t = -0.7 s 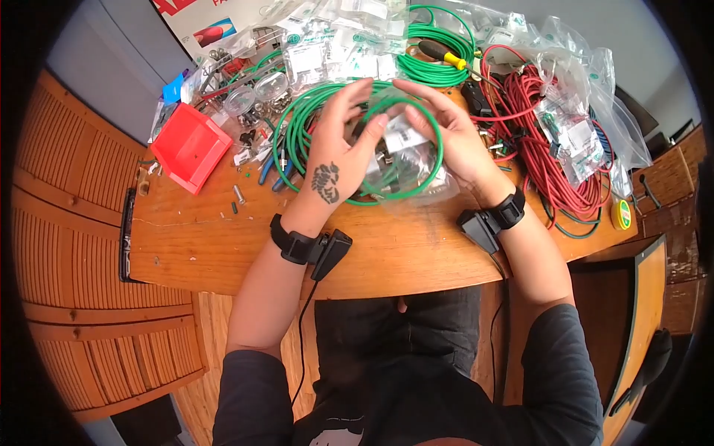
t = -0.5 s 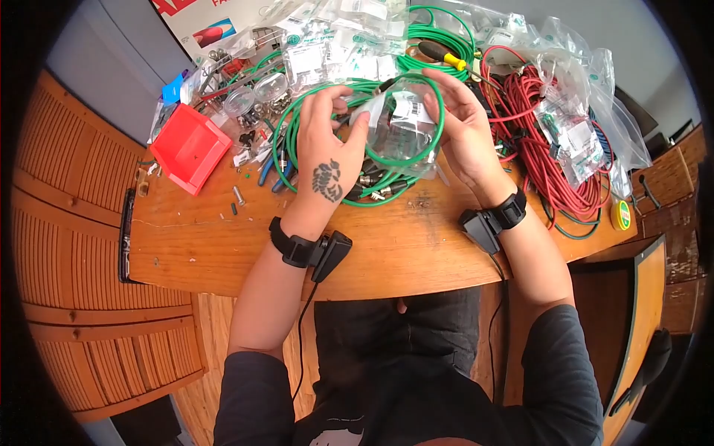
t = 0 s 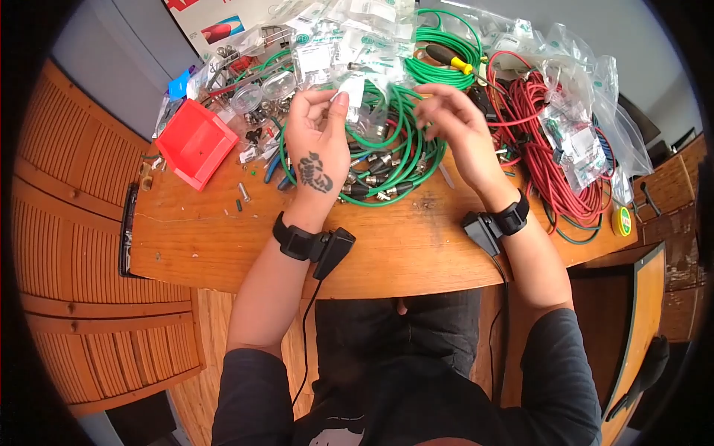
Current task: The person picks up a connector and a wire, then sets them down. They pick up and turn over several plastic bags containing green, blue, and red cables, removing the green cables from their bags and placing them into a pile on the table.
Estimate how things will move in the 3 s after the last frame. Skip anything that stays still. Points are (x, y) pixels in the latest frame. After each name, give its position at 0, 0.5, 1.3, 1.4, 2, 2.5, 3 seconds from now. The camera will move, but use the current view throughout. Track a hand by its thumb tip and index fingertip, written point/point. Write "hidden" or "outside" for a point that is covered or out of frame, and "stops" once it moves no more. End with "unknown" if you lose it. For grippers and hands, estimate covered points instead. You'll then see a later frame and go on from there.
short green cable with connectors: (370, 114) (397, 125) (451, 70) (478, 69) (406, 85) hidden hidden
clear plastic bag with white label: (366, 103) (394, 103) (395, 116) (365, 99) (269, 57) (342, 63) (356, 96)
left hand: (345, 99)/(335, 95) (377, 110)/(376, 109) (371, 116)/(364, 94) (329, 98)/(323, 79) (252, 88)/(255, 60) (320, 88)/(310, 59) (347, 105)/(324, 67)
right hand: (428, 113)/(418, 95) (399, 161)/(392, 143) (475, 116)/(468, 88) (518, 97)/(507, 67) (451, 47)/(411, 36) (358, 67)/(372, 23) (379, 111)/(369, 74)

